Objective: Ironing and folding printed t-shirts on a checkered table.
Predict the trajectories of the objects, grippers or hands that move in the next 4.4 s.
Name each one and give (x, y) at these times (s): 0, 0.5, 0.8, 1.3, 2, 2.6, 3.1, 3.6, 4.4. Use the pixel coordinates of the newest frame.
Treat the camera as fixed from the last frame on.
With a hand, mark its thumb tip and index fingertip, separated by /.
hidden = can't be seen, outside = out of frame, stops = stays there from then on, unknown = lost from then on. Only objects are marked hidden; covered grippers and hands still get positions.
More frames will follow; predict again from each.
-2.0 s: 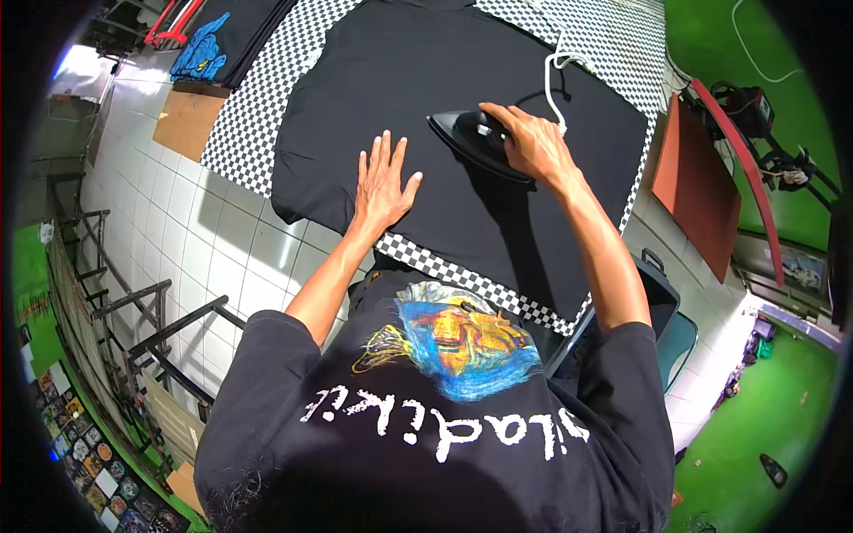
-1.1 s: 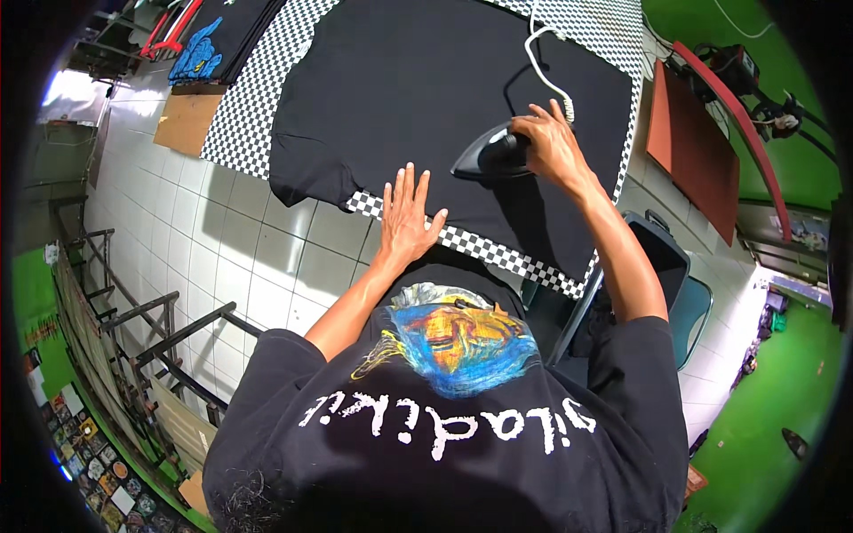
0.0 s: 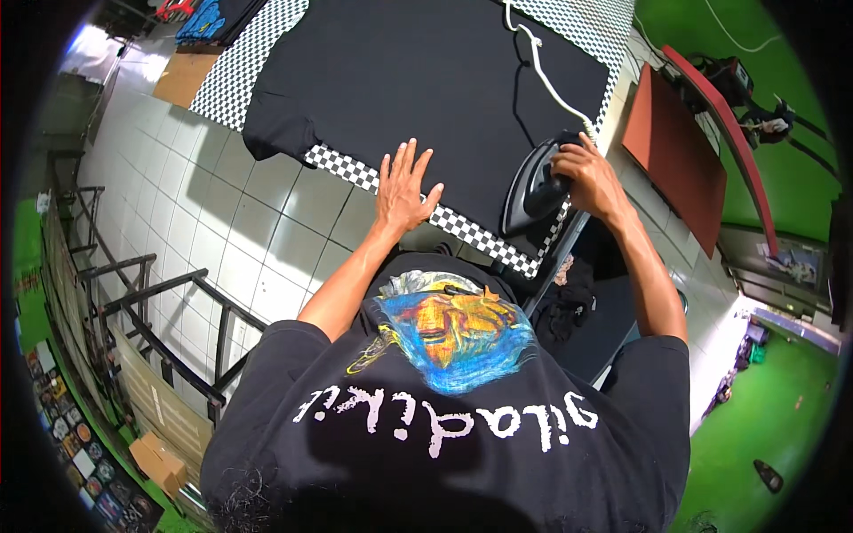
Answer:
black clothes iron: (536, 187) (472, 151) (399, 116) (303, 70) (263, 54) (271, 41) (338, 6) outside outside
left hand: (438, 186)/(427, 150) (418, 181)/(409, 151) (353, 142)/(346, 119) (289, 97)/(284, 80) (277, 75)/(276, 70) (285, 61)/(280, 51) (329, 68)/(323, 46) (342, 38)/(334, 17) (369, 28)/(358, 6)
right hand: (573, 184)/(558, 177) (506, 150)/(488, 119) (444, 133)/(429, 102) (363, 84)/(353, 57) (310, 61)/(305, 41) (340, 80)/(331, 54) (412, 38)/(413, 16) (369, 11)/outside (442, 7)/outside

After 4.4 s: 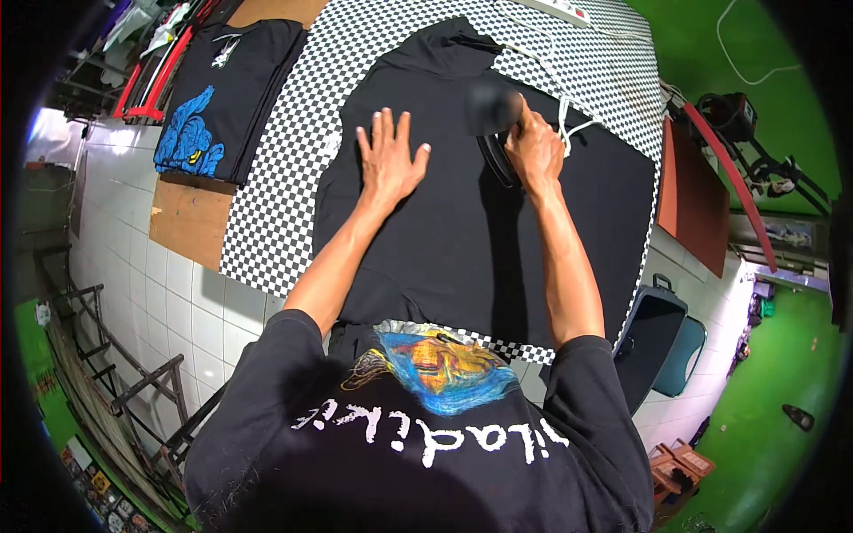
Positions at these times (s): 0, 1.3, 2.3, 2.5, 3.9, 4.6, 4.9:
black clothes iron: (500, 133) (647, 186) (646, 105) stops
black t-shirt with a gold tag: (467, 193) (467, 193) (467, 193) (467, 193) (482, 189) (490, 186) (500, 161)
left hand: (424, 146)/(402, 113) (561, 227)/(554, 192) (585, 145)/(573, 111) (577, 128)/(559, 95) (352, 312)/(340, 295) (334, 261)/(334, 253) (336, 129)/(326, 119)
right hand: (513, 124)/(519, 97) (646, 172)/(649, 149) (640, 115)/(648, 111) (630, 111)/(637, 105) (593, 346)/(604, 332) (629, 310)/(629, 305) (647, 258)/(655, 251)

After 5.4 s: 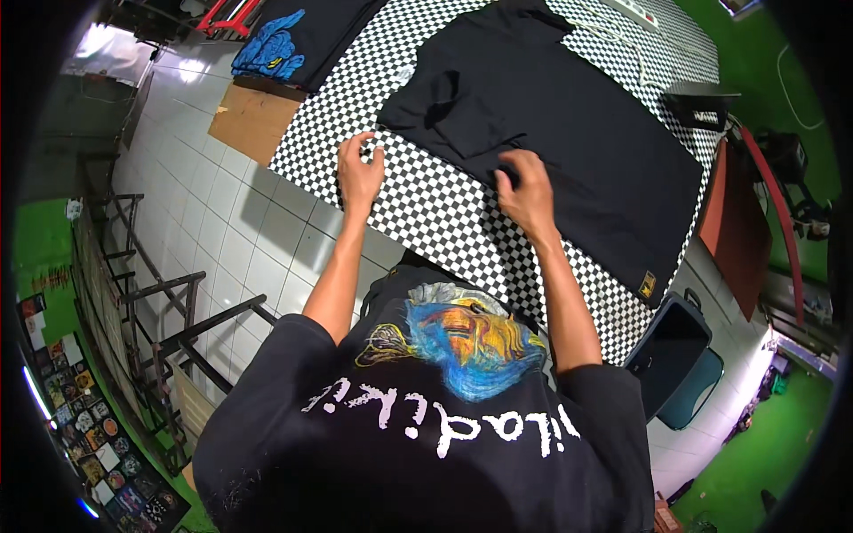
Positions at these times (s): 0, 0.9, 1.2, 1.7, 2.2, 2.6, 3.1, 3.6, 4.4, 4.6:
black t-shirt with a gold tag: (553, 133) (533, 112) (545, 126) (555, 137) (557, 140) (555, 143) stops
left hand: (378, 147)/(370, 134) (397, 125)/(388, 119) (380, 124)/(381, 127) (368, 128)/(362, 131) (373, 132)/(366, 133) (375, 131)/(369, 134) (351, 125)/(356, 129) (363, 131)/(349, 123) (517, 210)/(524, 174) (514, 210)/(522, 172)
right hand: (502, 173)/(505, 158) (579, 181)/(594, 170) (640, 290)/(648, 284) (647, 291)/(655, 292) (648, 298)/(652, 302) (648, 298)/(654, 299) (654, 304)/(654, 302) (654, 309)/(660, 306) (577, 243)/(584, 214) (592, 251)/(603, 224)

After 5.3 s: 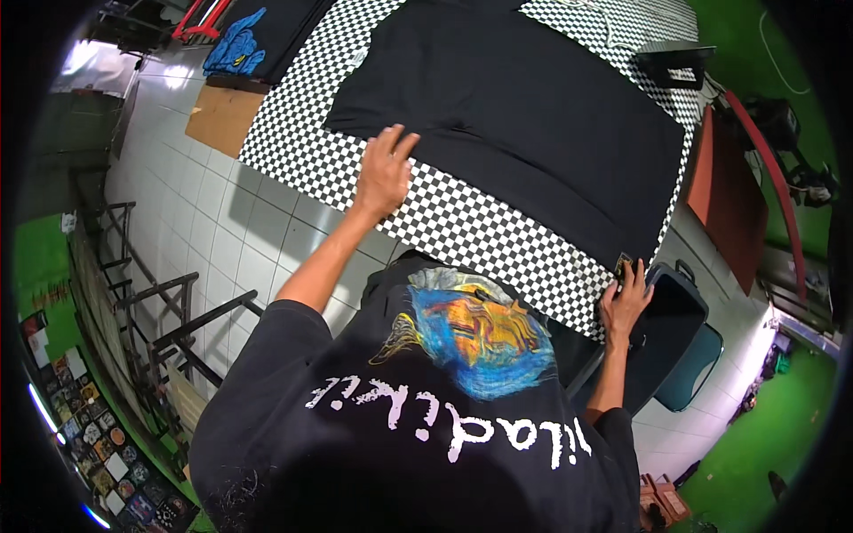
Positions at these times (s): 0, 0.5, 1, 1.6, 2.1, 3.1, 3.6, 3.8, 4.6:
black t-shirt with a gold tag: (513, 113) (514, 116) (515, 120) (497, 169) (502, 168) (474, 152) (474, 140) (475, 137) (486, 141)
left hand: (409, 164)/(412, 137) (346, 138)/(351, 125) (327, 133)/(331, 124) (295, 180)/(302, 170) (449, 234)/(459, 200) (332, 183)/(318, 162) (320, 172)/(314, 168) stops
right hand: (616, 284)/(629, 262) (628, 277)/(633, 264) (632, 280)/(637, 272) (609, 331)/(614, 321) (570, 288)/(581, 256) (444, 155)/(442, 126) (412, 93)/(424, 79) (417, 91)/(430, 85) (443, 91)/(455, 91)

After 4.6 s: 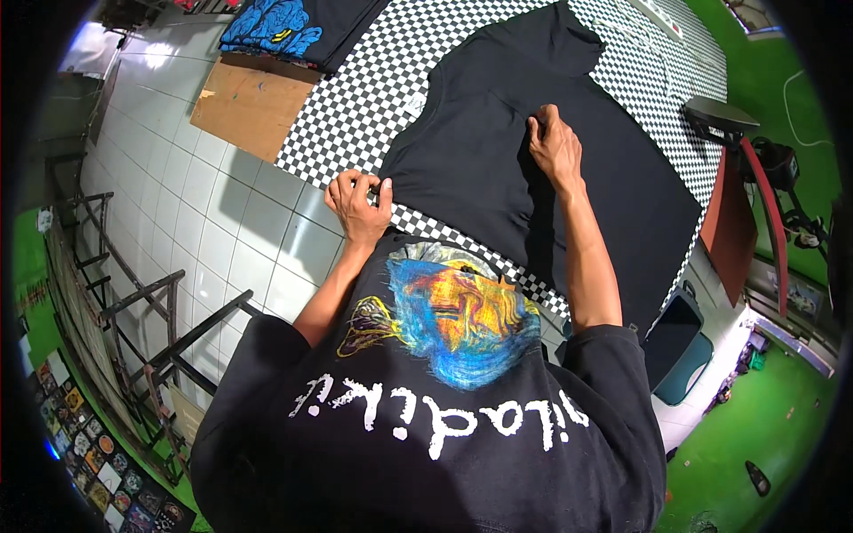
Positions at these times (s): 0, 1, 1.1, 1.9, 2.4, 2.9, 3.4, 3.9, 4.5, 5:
left hand: (387, 184)/(376, 186) (436, 196)/(439, 153) (436, 197)/(434, 153) (438, 195)/(435, 151) (460, 229)/(478, 184) (489, 247)/(502, 212) (502, 272)/(510, 238) (546, 276)/(551, 245) (590, 252)/(595, 220) (603, 218)/(606, 185)
right hand: (531, 118)/(539, 119) (487, 142)/(484, 109) (490, 138)/(490, 105) (518, 199)/(534, 158) (523, 278)/(525, 246) (542, 286)/(543, 255) unknown

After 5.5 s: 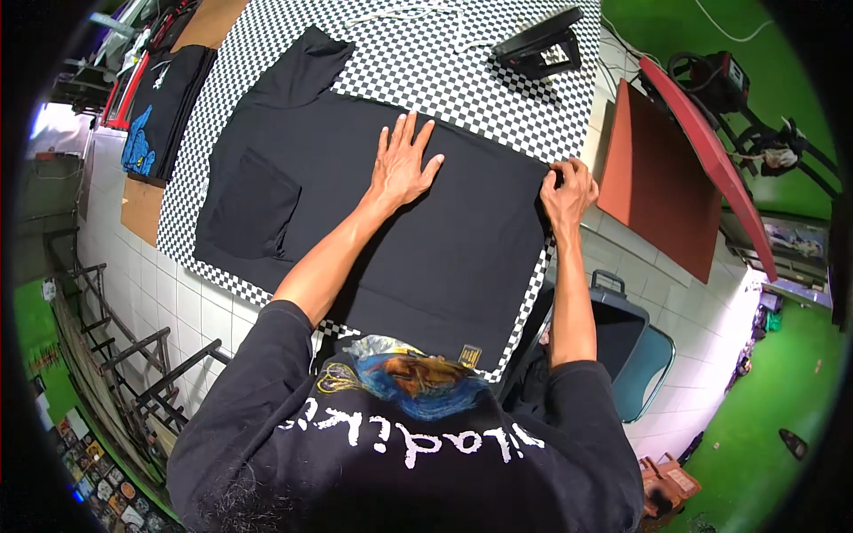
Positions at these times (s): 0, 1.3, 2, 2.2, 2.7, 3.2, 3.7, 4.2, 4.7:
black clothes iron: (538, 45) (468, 223) (384, 303) (394, 317) (453, 300) (397, 306) (368, 298) (357, 299) (317, 294)
black t-shirt with a gold tag: (380, 213) (347, 222) stops
left hand: (438, 158)/(429, 121) (343, 276)/(326, 246) (335, 286)/(313, 258) (338, 284)/(314, 255) unknown
right hand: (553, 173)/(554, 167) (492, 230)/(503, 201) (389, 310)/(392, 293) (412, 324)/(408, 306) (481, 314)/(474, 284) (412, 311)/(400, 286) (383, 304)/(372, 279) (373, 304)/(359, 279) (331, 300)/(315, 276)

